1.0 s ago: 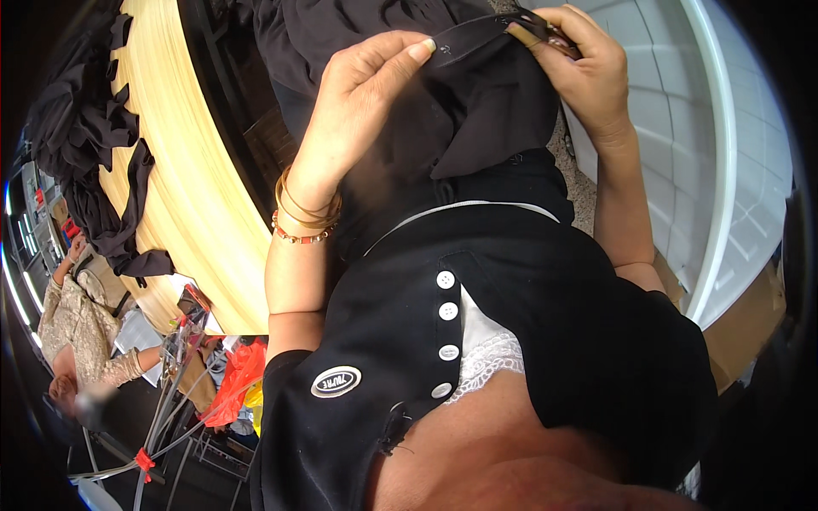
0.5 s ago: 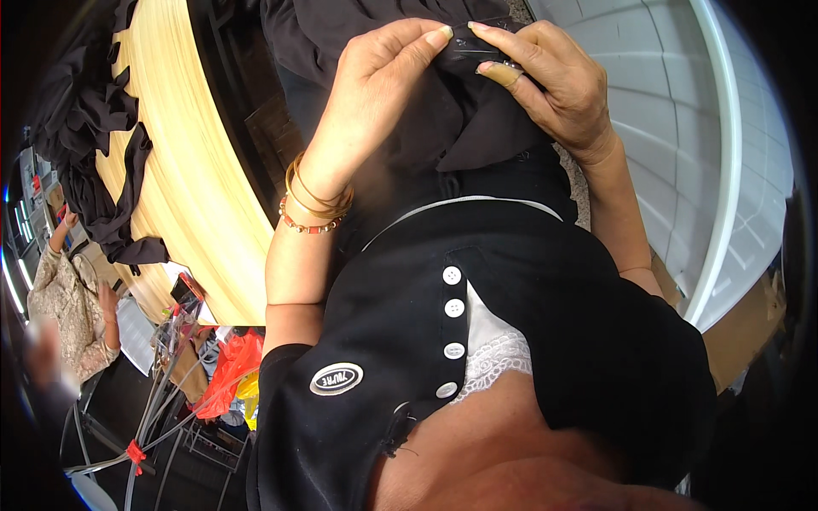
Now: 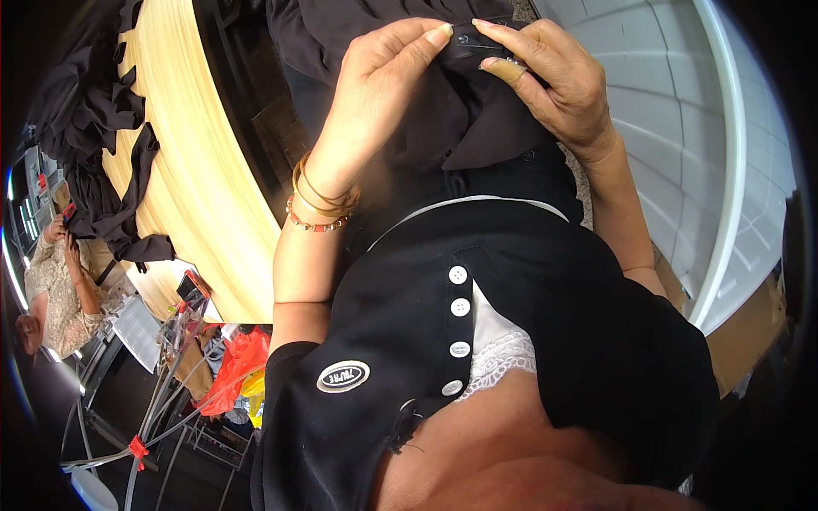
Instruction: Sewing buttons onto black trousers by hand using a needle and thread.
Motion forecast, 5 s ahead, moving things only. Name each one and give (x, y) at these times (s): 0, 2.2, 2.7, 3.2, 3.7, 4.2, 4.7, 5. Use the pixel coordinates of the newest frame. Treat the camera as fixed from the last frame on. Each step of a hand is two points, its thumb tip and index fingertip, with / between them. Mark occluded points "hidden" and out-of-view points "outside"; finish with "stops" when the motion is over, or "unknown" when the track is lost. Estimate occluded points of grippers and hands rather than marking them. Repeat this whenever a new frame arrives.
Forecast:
black thread snips: (501, 52) (470, 79) (479, 80) (489, 81) (511, 101) (521, 110) (505, 119) (478, 128)
black buttoned garment: (447, 89) (162, 186) stops
black buttoned garment: hidden (407, 116) (417, 120) (436, 129) (459, 133) (453, 119) (441, 132) (430, 146)
left hand: (442, 31)/(455, 35) (371, 147)/(382, 114) (372, 132)/(372, 135) (409, 132)/(404, 127) (447, 112)/(451, 105) (443, 125)/(453, 101) (428, 144)/(452, 141) (416, 148)/(418, 131)
right hand: (486, 65)/(475, 23) (427, 94)/(424, 78) (415, 8)/(412, 5) (450, 91)/(446, 58) (479, 113)/(472, 86) (484, 122)/(479, 88) (478, 132)/(469, 97) (464, 148)/(448, 105)

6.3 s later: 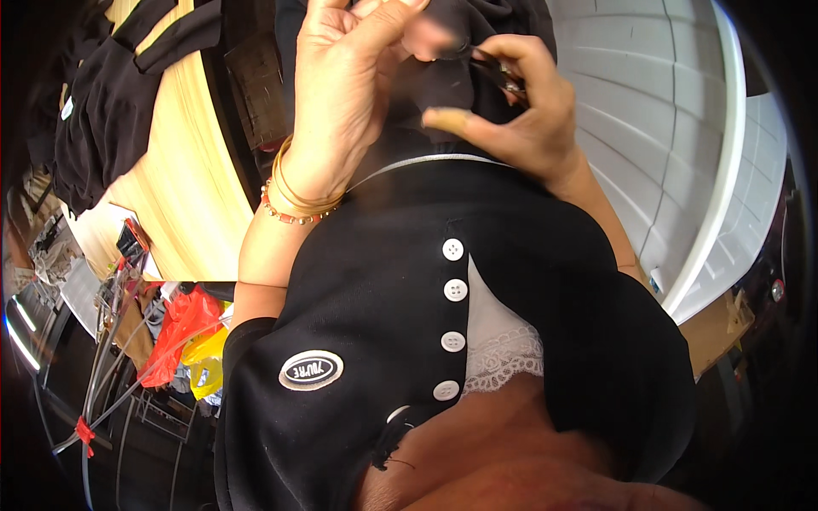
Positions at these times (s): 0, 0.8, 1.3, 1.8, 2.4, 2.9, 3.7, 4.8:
black thread snips: (501, 77) (624, 40) (565, 35) (561, 35) (618, 22) (581, 40) (594, 42) (560, 34)
black buttoned garment: (447, 70) (481, 60) (484, 62) (479, 71) (497, 64) (484, 62) (482, 70) (470, 55)
left hand: outside (482, 16)/(502, 8) (488, 10)/(510, 8) (498, 18)/(518, 15) (516, 26)/(525, 18) (509, 10)/(525, 12) (498, 5)/(516, 8) (491, 11)/(506, 6)
right hand: (440, 108)/(482, 55) (580, 27)/(585, 8) (534, 49)/(546, 2) (537, 42)/(543, 5) (600, 23)/outside (552, 45)/(566, 5) (554, 32)/(564, 15) (527, 42)/(534, 2)

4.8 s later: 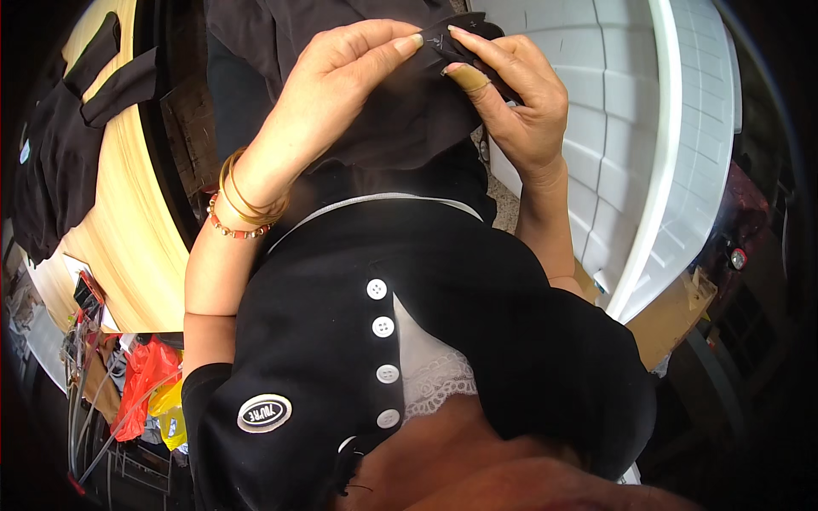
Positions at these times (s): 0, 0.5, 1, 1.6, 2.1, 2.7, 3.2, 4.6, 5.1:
black thread snips: (481, 64) (469, 61) (521, 59) (492, 147) (391, 215) (389, 186) (443, 74) (416, 72) (509, 43)
black buttoned garment: (390, 96) (390, 98) (395, 103) (377, 102) (391, 96) (392, 89) (375, 126) (367, 130) (35, 152)
left hand: (410, 49)/(427, 40) (411, 44)/(427, 40) (400, 87)/(403, 68) (320, 61)/(309, 53) (336, 76)/(353, 57) (346, 70)/(361, 53) (348, 79)/(371, 61) (341, 82)/(362, 62) unknown
right hand: (447, 75)/(455, 34) (452, 69)/(455, 42) (471, 73)/(493, 40) (474, 144)/(471, 125) (391, 204)/(383, 196) (383, 192)/(379, 176) (424, 96)/(421, 47) (414, 85)/(404, 49) (470, 50)/(490, 12)

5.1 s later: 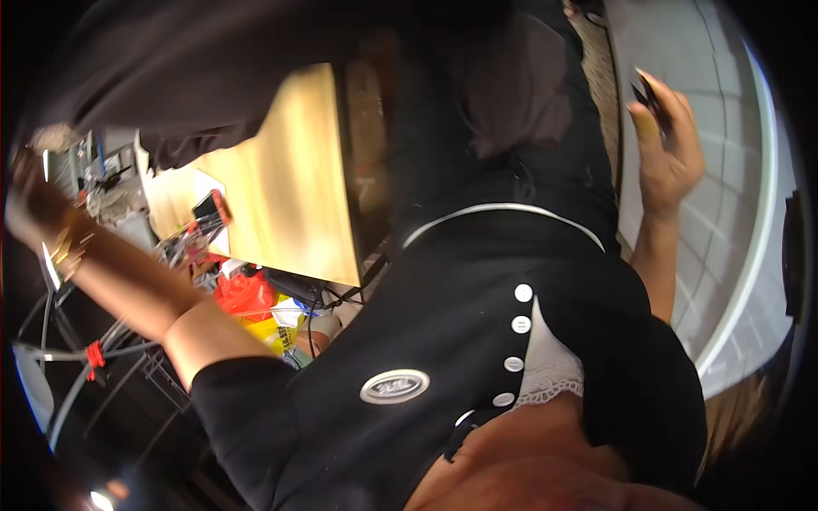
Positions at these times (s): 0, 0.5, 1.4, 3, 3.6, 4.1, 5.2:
black thread snips: (652, 102) (546, 121) hidden (552, 83) (547, 72) (557, 76) (574, 85)
black buttoned garment: (192, 70) (207, 62) (245, 44) stops
black buttoned garment: (514, 89) (514, 89) (538, 73) (509, 77) (507, 69) (507, 68) (527, 53)
right hand: (625, 102)/(640, 74) (520, 138)/(521, 94) outside (535, 84)/(540, 53) (532, 76)/(538, 48) (534, 78)/(538, 55) (549, 90)/(560, 58)

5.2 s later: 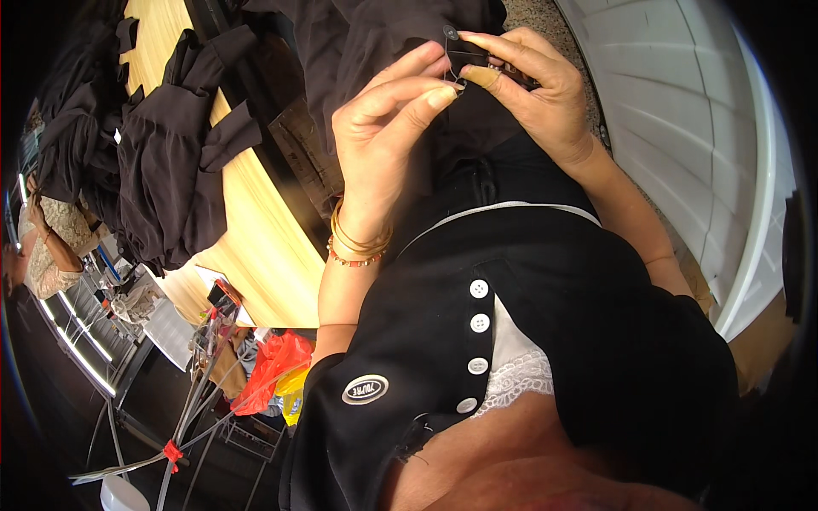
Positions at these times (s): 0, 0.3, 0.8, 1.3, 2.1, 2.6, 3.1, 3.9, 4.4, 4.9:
black thread snips: (492, 61) (495, 60) (499, 58) (502, 59) (501, 59) (505, 64) (515, 42) (532, 77) (527, 90) (501, 82)
black buttoned garment: (409, 64) (411, 62) (411, 60) (413, 62) (412, 63) (412, 68) (418, 82) (431, 97) (431, 92) (435, 102)
left hand: (445, 99)/(447, 79) (448, 100)/(450, 79) (456, 101)/(457, 85) (463, 107)/(465, 91) (459, 107)/(461, 90) (469, 112)/(470, 96) (461, 106)/(440, 83) (462, 96)/(463, 78) (469, 99)/(473, 75) (441, 85)/(455, 79)
right hand: (467, 79)/(462, 39) (470, 79)/(462, 38) (472, 73)/(463, 37) (478, 68)/(470, 40) (480, 77)/(468, 37) (482, 74)/(471, 50) (469, 43)/(459, 30) (507, 91)/(503, 57) (511, 105)/(500, 65) (483, 97)/(468, 60)

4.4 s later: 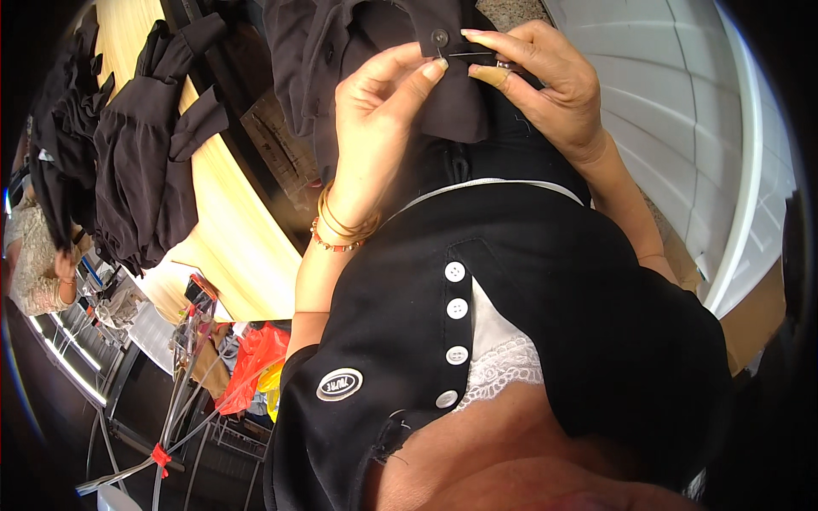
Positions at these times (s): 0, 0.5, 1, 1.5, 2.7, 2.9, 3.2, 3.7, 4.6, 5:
black thread snips: (496, 59) (469, 53) (476, 47) (480, 52) (467, 54) (473, 53) (472, 59) (481, 50) stops
black buttoned garment: (396, 64) (401, 75) (406, 71) (407, 69) (404, 82) (405, 84) (409, 84) (411, 84) stops
left hand: (436, 70)/(440, 46) (406, 57)/(421, 52) (413, 53)/(427, 45) (397, 47)/(416, 43) (407, 53)/(417, 32) (408, 50)/(417, 34) (408, 52)/(416, 43) stops
right hand: (481, 75)/(467, 34) (451, 69)/(434, 31) (454, 61)/(441, 28) (463, 67)/(445, 31) (464, 92)/(457, 57) (455, 74)/(438, 43) (458, 82)/(439, 52) (469, 75)/(450, 42) (470, 62)/(448, 29) (464, 57)/(455, 23)

